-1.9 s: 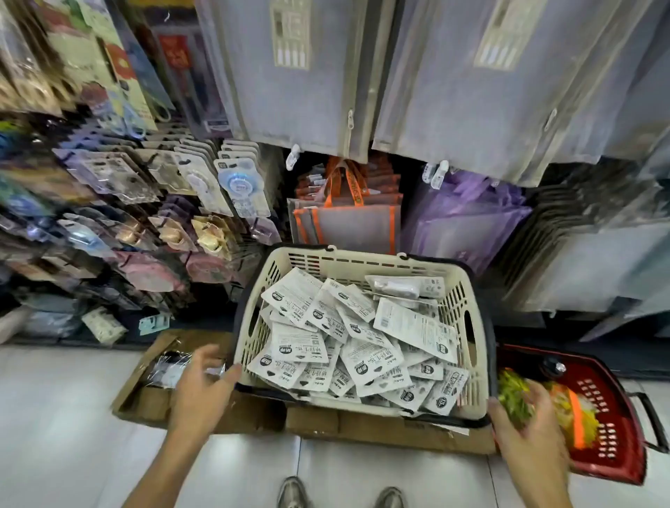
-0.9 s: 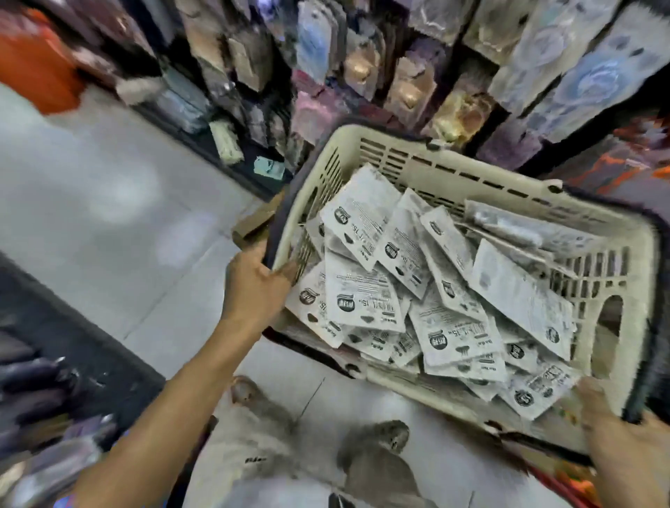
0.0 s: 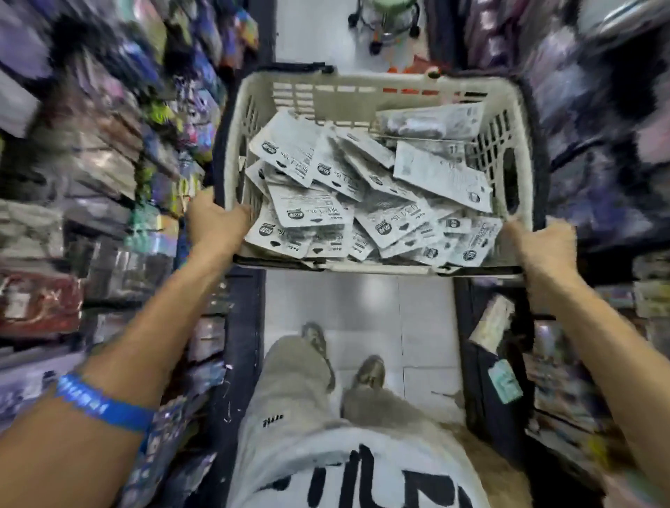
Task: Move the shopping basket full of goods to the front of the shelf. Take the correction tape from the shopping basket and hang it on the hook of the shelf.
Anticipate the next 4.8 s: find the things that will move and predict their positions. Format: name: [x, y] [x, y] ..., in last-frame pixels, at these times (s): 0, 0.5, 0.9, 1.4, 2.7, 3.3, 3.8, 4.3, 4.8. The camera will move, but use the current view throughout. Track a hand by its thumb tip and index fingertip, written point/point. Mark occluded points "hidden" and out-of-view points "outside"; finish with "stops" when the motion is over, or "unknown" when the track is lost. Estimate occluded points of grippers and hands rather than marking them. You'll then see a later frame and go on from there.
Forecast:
cream shopping basket: [379, 173] outside outside outside outside [303, 0] outside outside outside
left hand: [248, 195]/[245, 194] outside outside outside outside [299, 26]/[303, 36] outside/[304, 7] [297, 2]/[286, 4] outside
right hand: [500, 205]/[500, 215] outside outside outside outside outside outside [302, 3]/[291, 3] outside

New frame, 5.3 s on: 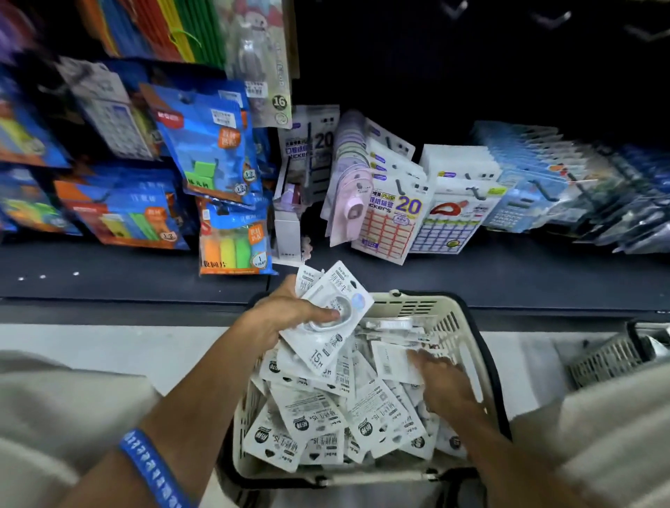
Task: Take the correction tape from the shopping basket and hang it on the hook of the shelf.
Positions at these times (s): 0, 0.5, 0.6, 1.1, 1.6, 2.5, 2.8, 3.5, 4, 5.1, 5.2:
white correction tape pack: hidden hidden hidden hidden [389, 308] [401, 247] outside outside outside hidden hidden
white correction tape pack: hidden hidden hidden hidden hidden [322, 244] [163, 35] [246, 55] [319, 45] outside outside
white correction tape pack: hidden hidden hidden hidden hidden hidden hidden hidden [237, 85] [341, 55] [340, 60]
left hand: [337, 322]/[318, 292] [356, 325]/[359, 307] [367, 338]/[366, 316] [336, 303]/[310, 275] [324, 283]/[303, 256] [331, 230]/[297, 181] [182, 51]/[163, 8] [248, 35]/[238, 34] [264, 62]/[247, 59] [171, 34]/[158, 13] [170, 34]/[150, 4]
right hand: [435, 383]/[411, 349] [372, 340]/[376, 324] [356, 320]/[368, 307] [382, 413]/[341, 384] [406, 284]/[388, 299] [384, 255]/[391, 229] [328, 94]/[349, 24] [272, 53]/[289, 38] [356, 48]/[358, 48] [346, 60]/[370, 42] [349, 65]/[372, 46]

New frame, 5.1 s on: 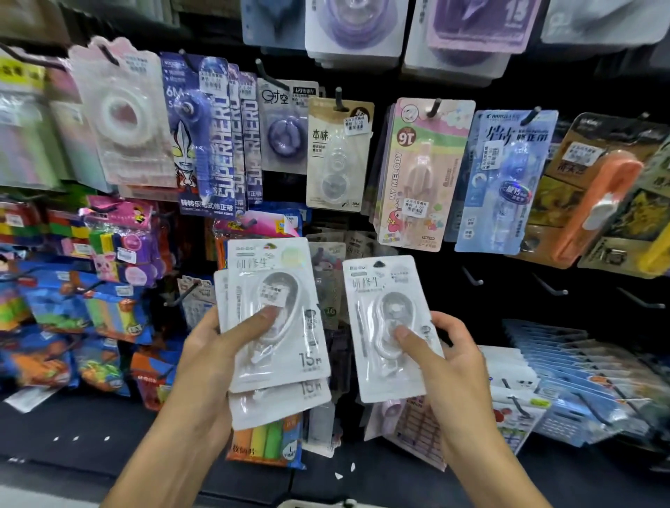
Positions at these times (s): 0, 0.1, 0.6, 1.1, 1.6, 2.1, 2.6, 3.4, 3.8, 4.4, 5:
white correction tape pack: [392, 327] [391, 328] [370, 278] [370, 278] hidden hidden hidden hidden hidden hidden hidden
white correction tape pack: [276, 312] [279, 314] [303, 323] [384, 329] [381, 280] [381, 280] hidden hidden hidden hidden hidden
white correction tape pack: [274, 398] [271, 403] [279, 410] [271, 333] [319, 331] [380, 327] [364, 264] stops
left hand: [280, 323]/[270, 296] [279, 323]/[268, 295] [312, 341]/[296, 305] [255, 309]/[268, 293] [306, 310]/[322, 297] [305, 311]/[296, 278] outside/[337, 478] outside outside outside/[304, 493] outside
right hand: [395, 327]/[412, 312] [397, 328]/[414, 313] [348, 342]/[369, 313] [390, 341]/[392, 315] [334, 362]/[354, 324] [391, 329]/[403, 305] outside outside outside outside [392, 456]/[374, 452]

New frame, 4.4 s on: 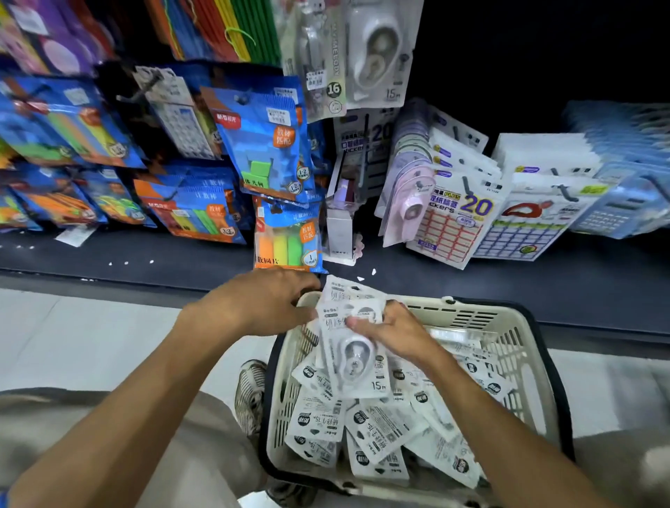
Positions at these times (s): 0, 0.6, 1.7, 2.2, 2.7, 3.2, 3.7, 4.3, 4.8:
white correction tape pack: [354, 348] [433, 291] [386, 62] [403, 41] outside hidden hidden hidden hidden
white correction tape pack: hidden hidden outside [287, 45] [310, 35] outside outside hidden hidden
white correction tape pack: hidden hidden [74, 10] [140, 29] [202, 72] [392, 58] outside outside hidden
white correction tape pack: hidden hidden hidden hidden hidden [192, 21] [240, 27] [393, 70] outside
white correction tape pack: hidden hidden hidden hidden hidden hidden hidden [273, 132] [354, 93]
left hand: [322, 306]/[318, 283] [371, 281]/[376, 287] [182, 64]/outside [218, 74]/[181, 21] [254, 67]/[223, 37] [242, 29]/outside [287, 43]/outside [227, 60]/[238, 20] [312, 22]/[323, 4]
right hand: [349, 318]/[356, 323] [404, 238]/[386, 243] [398, 37]/[413, 21] [403, 10]/outside [305, 52]/[344, 20] [392, 96]/outside [368, 84]/[426, 7] [408, 68]/[431, 59] [351, 73]/outside

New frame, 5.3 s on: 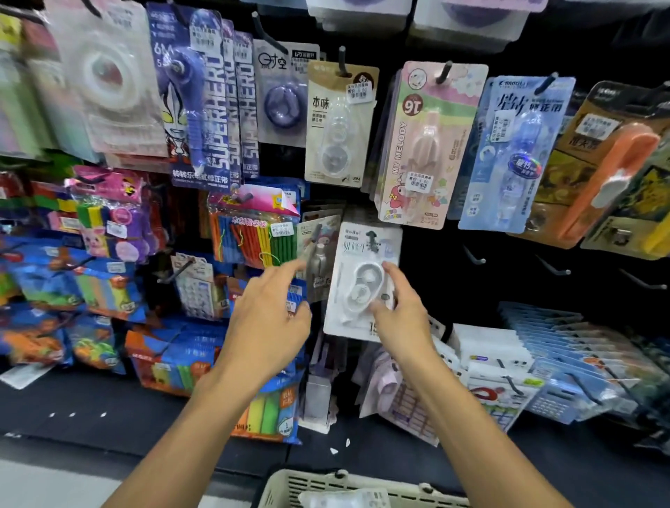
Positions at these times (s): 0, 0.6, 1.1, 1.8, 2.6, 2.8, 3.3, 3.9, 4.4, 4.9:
white correction tape pack: hidden hidden outside outside outside outside [433, 357] [378, 302] hidden hidden
white correction tape pack: hidden hidden hidden outside outside outside [299, 354] [297, 338] [368, 298] [370, 277]
white correction tape pack: hidden hidden hidden hidden hidden hidden [279, 256] [255, 239] [304, 350] [297, 337]
left hand: [304, 301]/[303, 258] outside outside [387, 492]/outside outside outside/[357, 505] [323, 337]/[310, 304] [318, 309]/[297, 281] [338, 334]/[321, 309] [324, 318]/[313, 292]
right hand: [370, 298]/[380, 260] outside [379, 499]/[375, 490] outside outside outside [444, 389]/[433, 386] [383, 333]/[393, 319] [384, 307]/[385, 306] [360, 313]/[380, 286]

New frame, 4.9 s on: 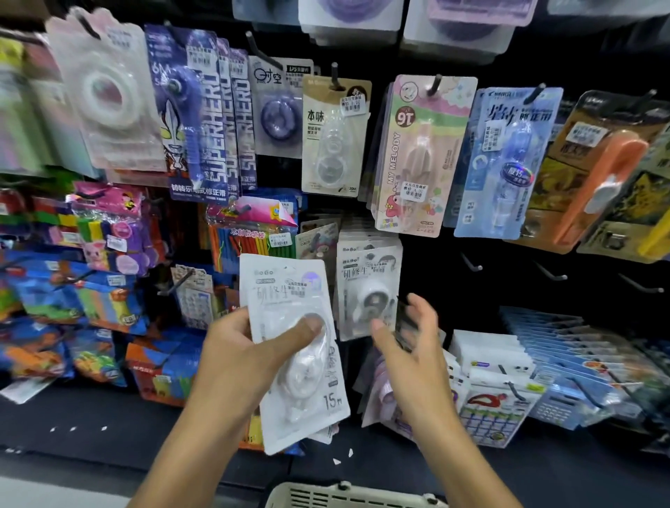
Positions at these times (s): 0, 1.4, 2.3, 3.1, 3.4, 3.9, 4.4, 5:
white correction tape pack: [295, 351] [370, 316] [352, 284] [360, 279] stops
white correction tape pack: hidden hidden hidden hidden hidden outside outside [400, 376]
bunch of white correction tape packs: hidden hidden hidden hidden hidden outside [350, 498] [306, 371]
left hand: [322, 332]/[312, 305] [333, 324]/[327, 315] [309, 317]/[289, 238] outside outside outside [354, 481]/[332, 447] [289, 406]/[299, 343]
right hand: [358, 325]/[378, 297] [368, 306]/[386, 273] [345, 297]/[367, 253] outside outside outside outside [411, 369]/[424, 334]

